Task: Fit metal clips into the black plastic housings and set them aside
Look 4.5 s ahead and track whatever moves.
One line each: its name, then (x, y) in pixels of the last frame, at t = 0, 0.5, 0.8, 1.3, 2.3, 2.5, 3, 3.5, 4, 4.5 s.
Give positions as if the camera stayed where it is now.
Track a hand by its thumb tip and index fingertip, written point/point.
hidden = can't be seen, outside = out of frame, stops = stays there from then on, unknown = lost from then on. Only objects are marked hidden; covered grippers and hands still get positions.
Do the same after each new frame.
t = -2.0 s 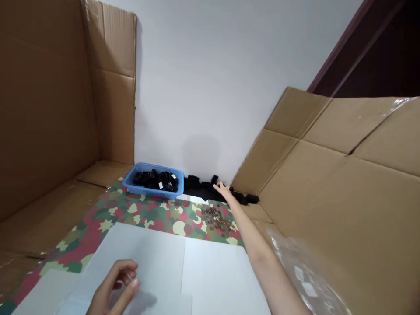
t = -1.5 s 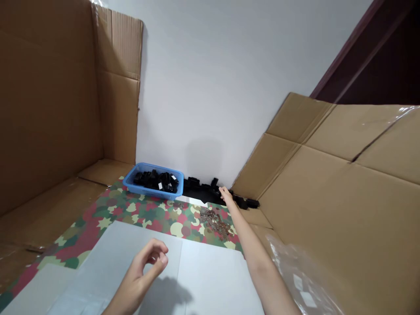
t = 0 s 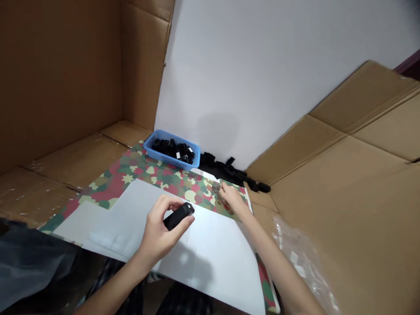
black plastic housing: (178, 216) (181, 223) (189, 225) (198, 238) (207, 256) (207, 256) (210, 258) (212, 259) (210, 265) (213, 273)
small metal clip: hidden hidden (223, 202) (225, 220) (217, 238) (217, 240) (220, 243) (220, 244) (222, 250) (221, 270)
left hand: (192, 215)/(187, 210) (185, 205)/(190, 214) (192, 211)/(198, 219) (201, 220)/(209, 232) (210, 233)/(216, 249) (211, 235)/(216, 250) (214, 236)/(218, 253) (215, 237)/(219, 252) (216, 242)/(222, 258) (219, 265)/(216, 279)
right hand: (218, 188)/(220, 190) (224, 192)/(224, 193) (226, 203)/(225, 201) (232, 220)/(230, 230) (226, 232)/(226, 248) (227, 234)/(227, 251) (231, 233)/(230, 247) (230, 237)/(228, 248) (227, 259)/(220, 240) (219, 277)/(219, 268)

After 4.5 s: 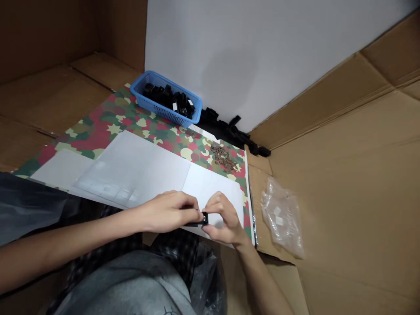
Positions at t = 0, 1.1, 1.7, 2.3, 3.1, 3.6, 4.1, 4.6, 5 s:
black plastic housing: (197, 220) (189, 215) (188, 204) (222, 203) (233, 191) (237, 201) (238, 213) (233, 212) (213, 217)
small metal clip: (205, 218) (206, 215) (203, 200) (234, 189) (253, 187) (262, 205) (267, 223) (258, 220) hidden
small metal clip: hidden hidden hidden hidden (214, 165) (218, 199) (217, 205) (208, 209) hidden
left hand: (204, 213)/(199, 224) (203, 217)/(198, 220) (201, 203)/(196, 209) (193, 146)/(192, 145) (217, 162)/(210, 166) (226, 196)/(211, 199) (226, 200)/(217, 207) (217, 220)/(217, 203) (195, 213)/(205, 205)
right hand: (203, 223)/(203, 216) (204, 220)/(206, 216) (208, 204)/(204, 205) (224, 206)/(216, 200) (231, 195)/(229, 186) (227, 207)/(235, 201) (228, 217)/(236, 207) (230, 217)/(224, 207) (227, 199)/(214, 198)

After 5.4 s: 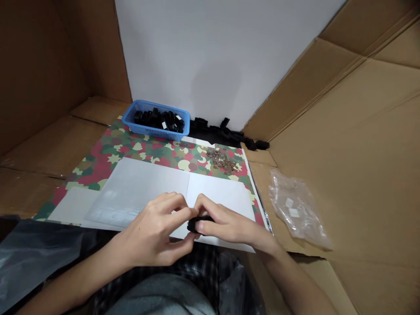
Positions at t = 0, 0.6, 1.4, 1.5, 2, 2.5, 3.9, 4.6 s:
black plastic housing: (200, 225) (208, 221) (215, 221) (215, 221) (216, 193) (211, 193) (202, 201) (203, 198)
left hand: (191, 228)/(199, 222) (199, 225)/(206, 219) (203, 225)/(200, 228) (203, 224)/(200, 227) (195, 212)/(193, 200) (193, 215)/(191, 211) (194, 201)/(195, 205) (193, 200)/(194, 205)
right hand: (194, 226)/(199, 222) (200, 222)/(205, 217) (211, 223)/(211, 219) (210, 222)/(211, 218) (211, 193)/(212, 191) (208, 192)/(208, 192) (210, 191)/(193, 190) (210, 190)/(191, 188)

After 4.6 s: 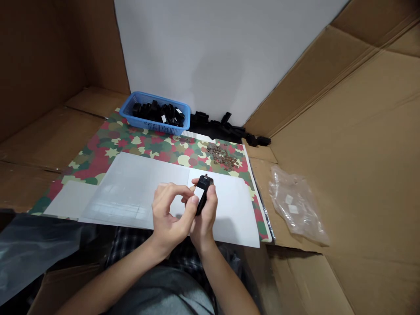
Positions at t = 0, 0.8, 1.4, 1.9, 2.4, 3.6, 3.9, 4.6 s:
black plastic housing: (202, 193) (178, 179) (216, 116) hidden hidden hidden hidden hidden
black plastic housing: hidden hidden hidden (218, 126) (179, 176) (168, 181) (162, 181) (187, 204)
left hand: (192, 196)/(193, 201) (175, 185)/(173, 170) (116, 188)/(118, 186) (151, 184)/(151, 186) (180, 167)/(182, 169) (162, 190)/(159, 187) (160, 188)/(166, 184) (190, 215)/(193, 205)
right hand: (210, 185)/(190, 184) (185, 165)/(173, 182) (205, 119)/(209, 119) (212, 127)/(214, 129) (188, 178)/(190, 178) (224, 162)/(227, 161) (222, 159)/(226, 159) (187, 187)/(193, 190)

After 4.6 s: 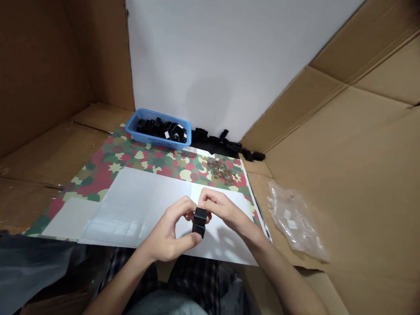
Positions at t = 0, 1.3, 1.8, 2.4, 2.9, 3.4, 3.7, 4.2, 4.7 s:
black plastic housing: (199, 222) (179, 220) (183, 229) (181, 232) (193, 200) (141, 189) (135, 200) (120, 204) (128, 201)
small metal clip: hidden (205, 227) (197, 233) (197, 229) (205, 200) hidden hidden hidden hidden
left hand: (203, 234)/(205, 224) (189, 234)/(188, 219) (191, 237)/(193, 224) (190, 240)/(190, 224) (187, 203)/(192, 199) (148, 195)/(143, 185) (139, 205)/(139, 198) (118, 209)/(128, 198) (127, 205)/(134, 194)
right hand: (197, 205)/(203, 208) (210, 227)/(216, 230) (198, 228)/(207, 233) (197, 227)/(202, 231) (205, 193)/(205, 193) (188, 172)/(186, 174) (176, 163)/(174, 163) (179, 168)/(180, 164) (203, 169)/(207, 163)

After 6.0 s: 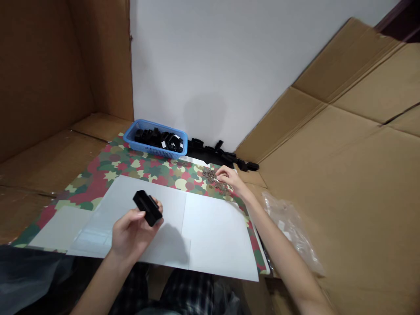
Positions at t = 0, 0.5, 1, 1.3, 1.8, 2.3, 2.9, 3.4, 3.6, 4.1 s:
black plastic housing: (148, 208) (177, 224) (179, 245) (178, 239) (179, 248) (181, 246) (181, 243) (181, 244) (181, 242) (185, 247)
small metal clip: hidden (195, 209) (198, 230) (197, 228) (196, 226) (192, 220) (190, 222) (197, 234) (197, 241) hidden
left hand: (145, 211)/(152, 201) (170, 221)/(187, 211) (178, 263)/(193, 235) (176, 247)/(187, 230) (181, 247)/(178, 238) (183, 245)/(177, 239) (183, 242)/(177, 238) (193, 246)/(177, 239) (175, 246)/(188, 237) (198, 247)/(193, 256)
right hand: (217, 177)/(217, 178) (197, 209)/(197, 209) (199, 232)/(196, 234) (201, 225)/(196, 226) (200, 224)/(201, 227) (195, 219)/(197, 224) (194, 219)/(193, 223) (199, 243)/(194, 230) (195, 248)/(195, 237) (197, 253)/(193, 244)

